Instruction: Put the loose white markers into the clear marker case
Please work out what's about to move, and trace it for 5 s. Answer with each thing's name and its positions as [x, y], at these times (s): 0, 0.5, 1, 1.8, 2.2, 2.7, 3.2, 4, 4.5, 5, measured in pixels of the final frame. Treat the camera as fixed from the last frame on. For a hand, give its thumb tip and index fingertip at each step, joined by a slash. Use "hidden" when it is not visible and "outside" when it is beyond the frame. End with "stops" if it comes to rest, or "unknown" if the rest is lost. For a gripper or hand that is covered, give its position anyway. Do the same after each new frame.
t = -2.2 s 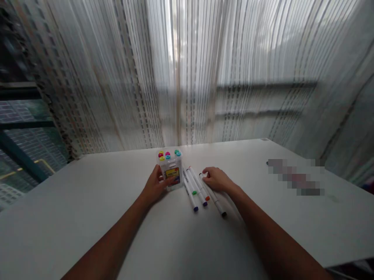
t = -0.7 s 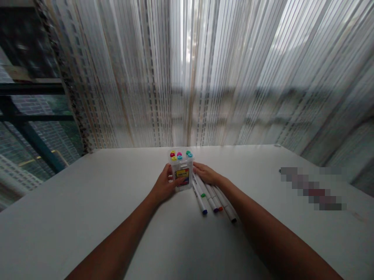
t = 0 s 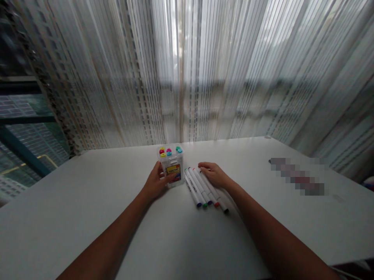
white marker with blue ends: [192, 190] [192, 190] [192, 190] [198, 196] [198, 197] [196, 192] [200, 203] [199, 203] [197, 204] [194, 205]
white marker with green ends: [196, 189] [196, 189] [196, 189] [201, 196] [203, 200] [200, 194] [205, 201] [205, 205] [204, 205] [199, 204]
white marker with purple ends: [200, 187] [200, 187] [200, 187] [206, 197] [210, 203] [207, 196] [212, 203] [211, 204] [210, 204] [208, 199]
white marker with orange ends: [206, 188] [207, 189] [207, 190] hidden hidden [215, 200] [219, 206] [218, 206] [217, 206] [214, 199]
white marker with black ends: [215, 194] [214, 192] [213, 192] hidden hidden [221, 201] [223, 204] [226, 208] stops
right hand: [200, 167]/[194, 168] [205, 175]/[202, 172] [201, 174]/[201, 169] [186, 186]/[190, 169] [188, 183]/[192, 174] [199, 173]/[197, 170] [188, 180]/[185, 175] [191, 179]/[189, 179] [191, 180]/[188, 172] [205, 176]/[206, 177]

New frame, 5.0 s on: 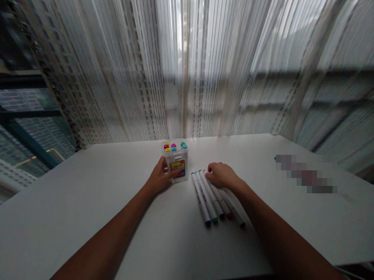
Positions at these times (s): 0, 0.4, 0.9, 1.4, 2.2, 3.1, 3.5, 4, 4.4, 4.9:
white marker with purple ends: [211, 195] [211, 195] [212, 196] [209, 182] [172, 144] [173, 147] stops
right hand: [208, 172]/[209, 173] [213, 174]/[212, 175] [204, 175]/[205, 176] [205, 164]/[208, 169] [170, 137]/[169, 142] [206, 166]/[204, 168] [204, 169]/[203, 171] [204, 169]/[203, 172] [205, 169]/[205, 171] [206, 171]/[206, 172]

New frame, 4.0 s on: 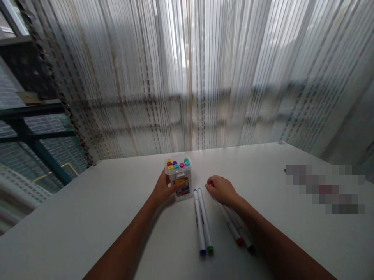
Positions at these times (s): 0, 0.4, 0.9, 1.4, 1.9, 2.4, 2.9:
white marker with green ends: [205, 220] [205, 220] [205, 220] [205, 220] [205, 224] [202, 192] [198, 181]
left hand: [185, 180]/[177, 167] [185, 182]/[179, 170] [185, 182]/[179, 171] [185, 182]/[178, 170] [186, 182]/[177, 172] [186, 181]/[179, 170] [179, 177]/[169, 160]
right hand: [208, 183]/[208, 186] [210, 184]/[209, 186] [210, 186]/[210, 186] [210, 186]/[210, 187] [197, 195]/[199, 191] [203, 190]/[202, 189] [207, 162]/[210, 167]

